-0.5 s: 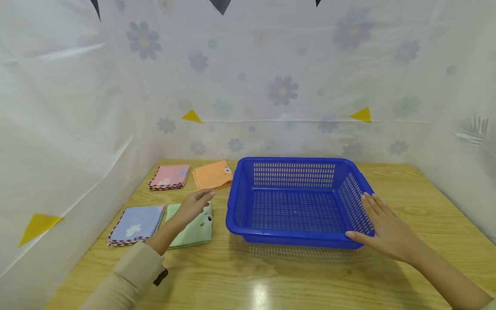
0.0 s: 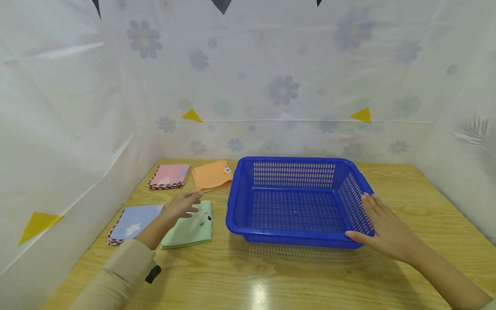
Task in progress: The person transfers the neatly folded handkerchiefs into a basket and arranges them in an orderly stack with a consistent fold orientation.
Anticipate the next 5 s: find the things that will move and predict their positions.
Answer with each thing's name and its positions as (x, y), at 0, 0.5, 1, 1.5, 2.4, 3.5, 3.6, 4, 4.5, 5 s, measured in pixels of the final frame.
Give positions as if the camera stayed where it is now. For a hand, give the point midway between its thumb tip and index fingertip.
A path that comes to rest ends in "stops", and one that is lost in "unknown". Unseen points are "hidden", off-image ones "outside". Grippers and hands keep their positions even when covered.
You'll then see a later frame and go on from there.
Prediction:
light green folded handkerchief: (188, 224) (188, 224) (188, 224) (188, 224) (189, 223) (200, 222) stops
left hand: (202, 194) (189, 196) (173, 198) (164, 203) (173, 208) (181, 210) (182, 211) (181, 212) (182, 215) (185, 213)

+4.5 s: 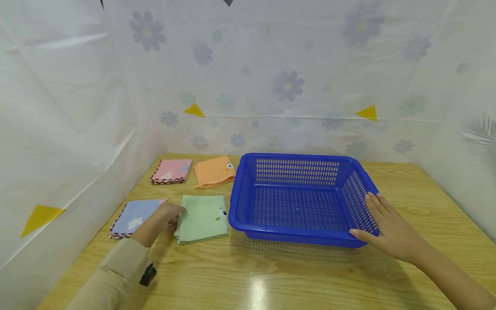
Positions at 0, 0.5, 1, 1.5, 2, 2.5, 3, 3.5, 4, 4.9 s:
light green folded handkerchief: (203, 218) (204, 217) (205, 212) (207, 208) (203, 203) (204, 195) (205, 185) (207, 175) (208, 167) (231, 165)
left hand: (184, 210) (187, 208) (191, 202) (196, 193) (197, 186) (199, 176) (199, 165) (198, 156) (198, 148) (222, 144)

